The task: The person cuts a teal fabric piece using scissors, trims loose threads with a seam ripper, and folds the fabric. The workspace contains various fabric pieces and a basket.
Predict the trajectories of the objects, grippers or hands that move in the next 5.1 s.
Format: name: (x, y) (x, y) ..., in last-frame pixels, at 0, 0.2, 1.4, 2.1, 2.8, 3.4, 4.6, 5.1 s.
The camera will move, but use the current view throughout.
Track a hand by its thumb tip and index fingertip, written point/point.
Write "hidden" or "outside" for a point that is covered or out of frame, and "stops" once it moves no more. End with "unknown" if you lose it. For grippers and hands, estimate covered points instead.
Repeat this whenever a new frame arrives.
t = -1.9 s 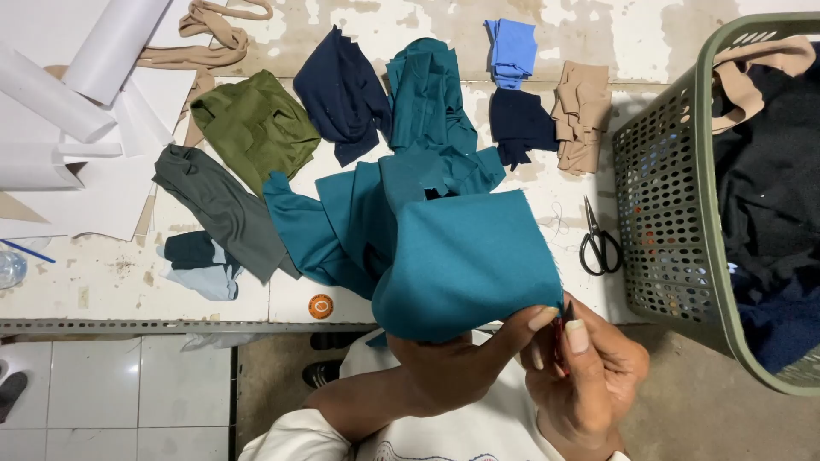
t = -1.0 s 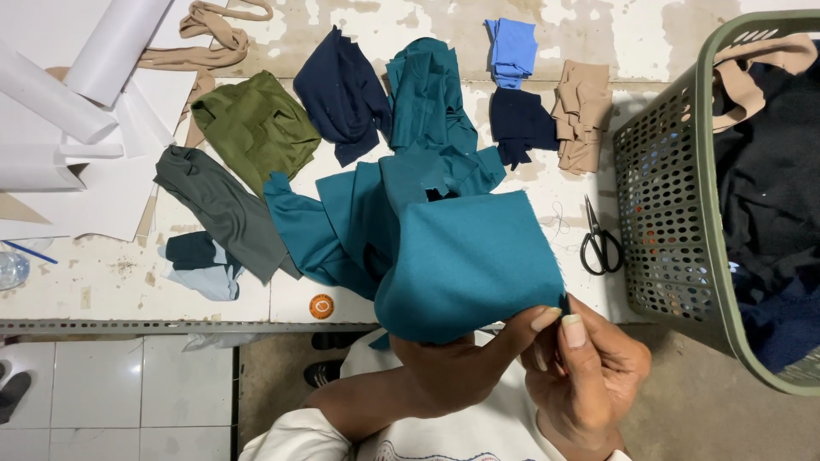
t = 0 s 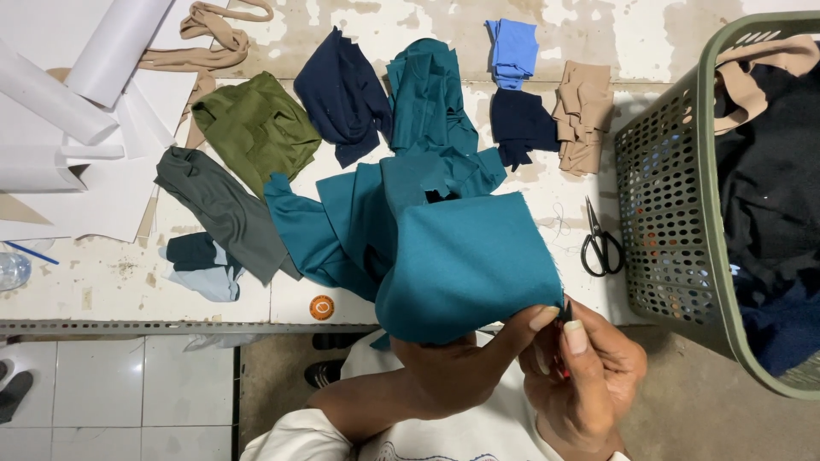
left hand: (537, 307)/(520, 326) (539, 308)/(516, 339) (541, 308)/(516, 335) (545, 316)/(526, 330) (541, 323)/(534, 319) (544, 321)/(528, 326) (533, 343)/(542, 322) (529, 343)/(545, 324)
right hand: (571, 330)/(545, 320) (567, 324)/(563, 368) (573, 329)/(544, 337) (576, 329)/(552, 305) (576, 332)/(546, 310) (581, 334)/(553, 301) (588, 330)/(559, 306) (587, 326)/(556, 314)

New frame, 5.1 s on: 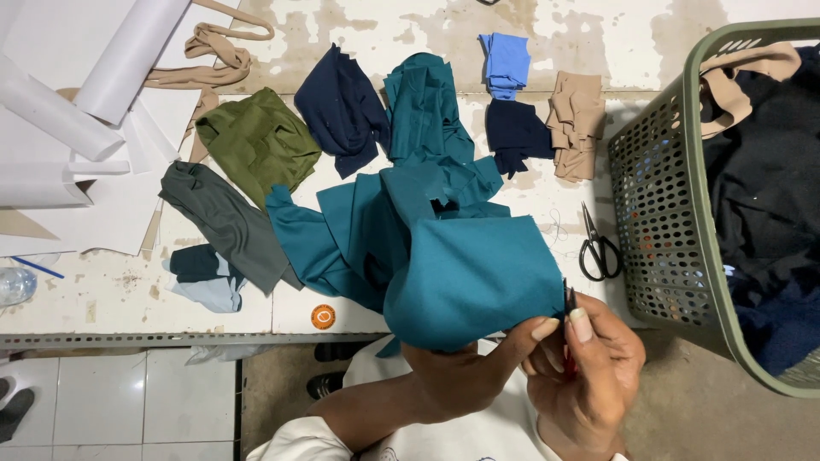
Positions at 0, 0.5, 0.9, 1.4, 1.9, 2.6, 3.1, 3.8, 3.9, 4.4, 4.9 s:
large teal fabric piece: (456, 264) (455, 261) (454, 262) (441, 248) (456, 258) (483, 254) (499, 263) (479, 263) (473, 266) (451, 277) (447, 266)
small red thread snips: (569, 333) (569, 328) (563, 325) (561, 279) (543, 304) (598, 250) (635, 253) (634, 256) (619, 262) (632, 243) (567, 276)
left hand: (526, 343)/(542, 325) (539, 319)/(530, 315) (533, 326)/(530, 315) (504, 319)/(497, 311) (406, 280)/(438, 195) (515, 265)/(500, 245) (563, 268)/(554, 263) (543, 262)/(533, 278) (536, 266)/(537, 275) (512, 289)/(464, 325) (506, 281)/(499, 293)
right hand: (578, 322)/(549, 312) (578, 319)/(547, 300) (569, 313)/(548, 312) (514, 263)/(520, 282) (515, 317)/(523, 311) (552, 250)/(552, 245) (581, 256)/(581, 256) (567, 283)/(571, 233) (561, 281)/(563, 247) (582, 238)/(590, 250) (534, 273)/(532, 271)

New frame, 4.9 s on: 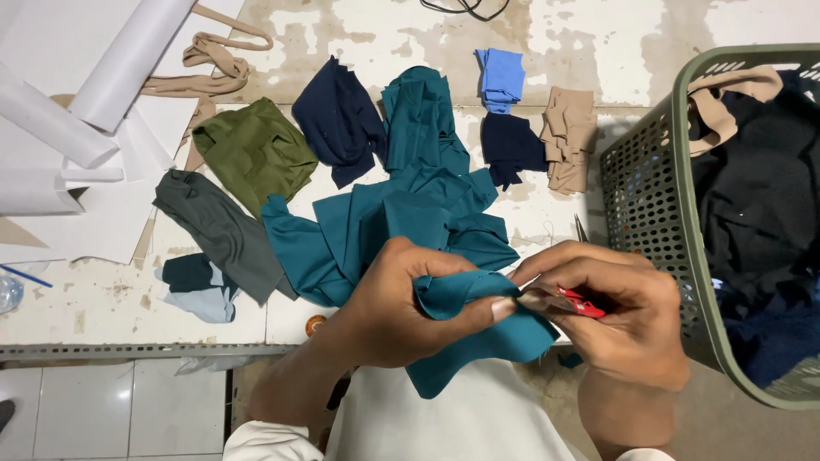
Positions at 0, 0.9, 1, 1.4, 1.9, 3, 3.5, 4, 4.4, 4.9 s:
large teal fabric piece: (451, 289) (462, 274) (459, 271) (451, 268) (431, 266) (433, 258) (430, 266) (446, 267) (430, 252) (438, 252)
small red thread snips: (569, 301) (583, 251) (578, 247) (571, 246) (577, 290) (556, 262) (560, 252) (559, 249) (572, 257) (566, 272)
left hand: (511, 308)/(502, 318) (512, 296)/(438, 296) (508, 295)/(432, 291) (493, 292)/(447, 308) (477, 276)/(426, 309) (459, 256)/(459, 287) (480, 270)/(488, 265) (487, 269)/(495, 259) (474, 257)/(475, 263) (480, 267)/(474, 255)
right hand: (536, 298)/(533, 295) (560, 252)/(545, 243) (553, 242)/(542, 240) (535, 234)/(533, 239) (552, 299)/(545, 276) (514, 251)/(512, 269) (513, 244)/(517, 278) (514, 227)/(510, 252) (575, 264)/(547, 237) (514, 278)/(531, 266)

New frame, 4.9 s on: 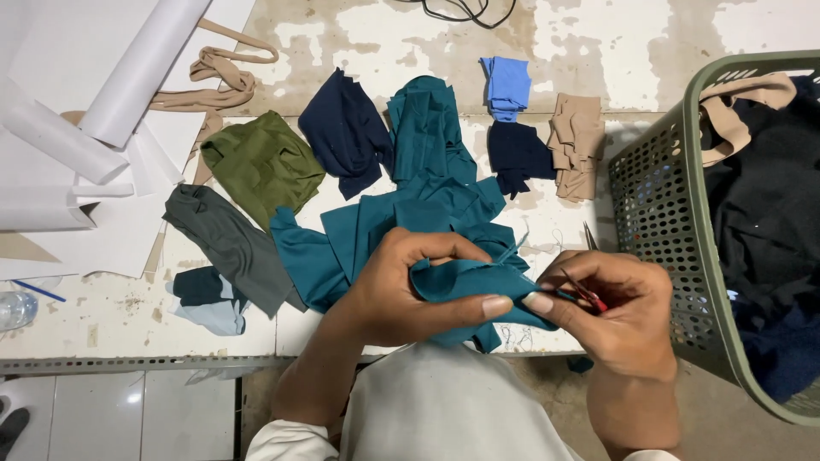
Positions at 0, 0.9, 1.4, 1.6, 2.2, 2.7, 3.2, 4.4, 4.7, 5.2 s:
small red thread snips: (584, 296) (586, 320) (584, 314) (595, 316) (597, 316) (599, 315) (601, 315) (597, 305) (597, 306) (585, 302)
left hand: (500, 299)/(493, 284) (519, 309)/(509, 303) (520, 308)/(514, 303) stops
right hand: (531, 302)/(548, 289) (575, 317)/(554, 282) (572, 310)/(553, 285) (573, 312)/(552, 287) (577, 309)/(558, 287) (574, 305)/(558, 289) (571, 304)/(555, 288) (565, 295)/(553, 285) (563, 293)/(551, 286) (559, 300)/(545, 280)

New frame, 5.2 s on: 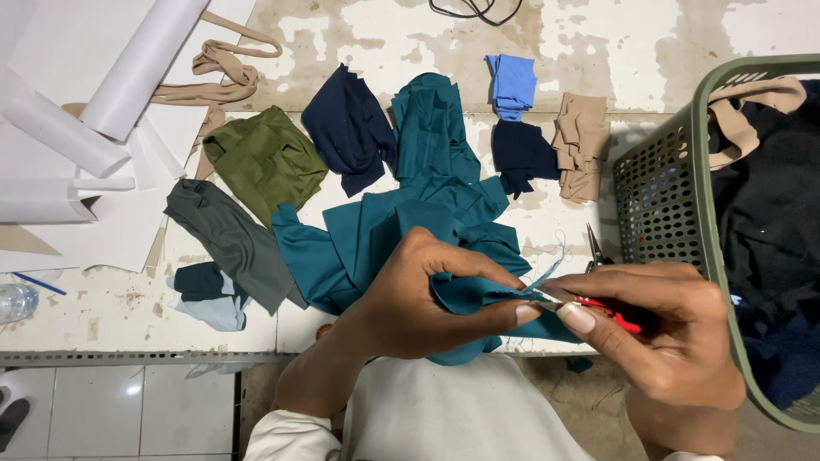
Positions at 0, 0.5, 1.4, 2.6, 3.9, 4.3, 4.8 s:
large teal fabric piece: (459, 291) (464, 262) (477, 271) (440, 269) (419, 253) stops
small red thread snips: (594, 311) (562, 230) (561, 284) stops
large black scissors: (597, 257) (600, 258) (601, 259) (538, 256) (517, 246) (582, 272) (568, 305)
left hand: (532, 312)/(524, 304) (504, 267)/(507, 261) (486, 267)/(473, 297) (443, 218)/(440, 207) (443, 262)/(431, 243) (446, 258)/(434, 247) (467, 254)/(447, 244)
right hand: (566, 307)/(552, 286) (563, 230)/(547, 231) (586, 279)/(604, 272) (481, 289)/(515, 283) (462, 259)/(485, 269) (530, 268)/(546, 291) (552, 304)/(534, 318)

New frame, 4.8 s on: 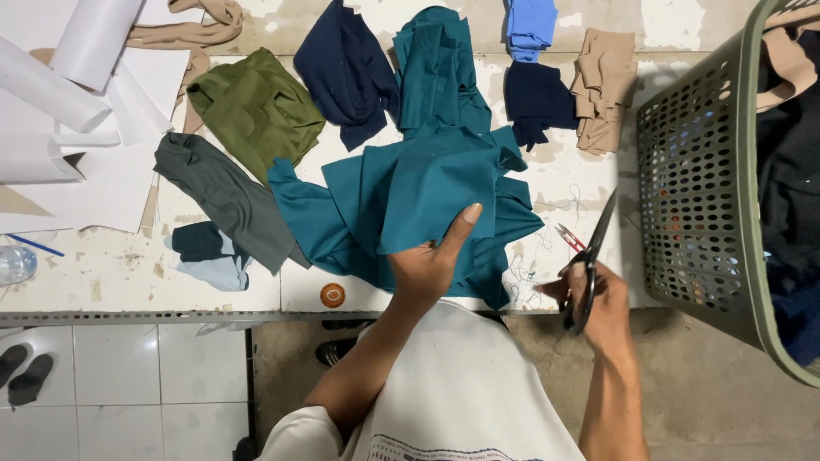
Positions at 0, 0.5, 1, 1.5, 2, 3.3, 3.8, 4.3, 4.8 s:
large teal fabric piece: (425, 205) (444, 210) (431, 211) (419, 221) stops
large black scissors: (588, 262) (515, 304) (526, 236) (487, 195) (485, 173) (460, 326) (459, 325) (461, 317) (461, 317)
left hand: (482, 207)/(459, 197) (506, 232)/(479, 222) (483, 248)/(449, 220) (447, 280)/(433, 258) (446, 258)/(430, 234) (437, 274)/(430, 254) (454, 265)/(446, 246) (456, 275)/(442, 259) (454, 286)/(437, 272)
right hand: (571, 261)/(550, 276) (510, 313)/(482, 324) (510, 222)/(494, 233) (452, 207)/(474, 208) (463, 168)/(473, 193) (457, 317)/(437, 346) (455, 319)/(433, 347) (460, 310)/(439, 341) (459, 310)/(438, 342)

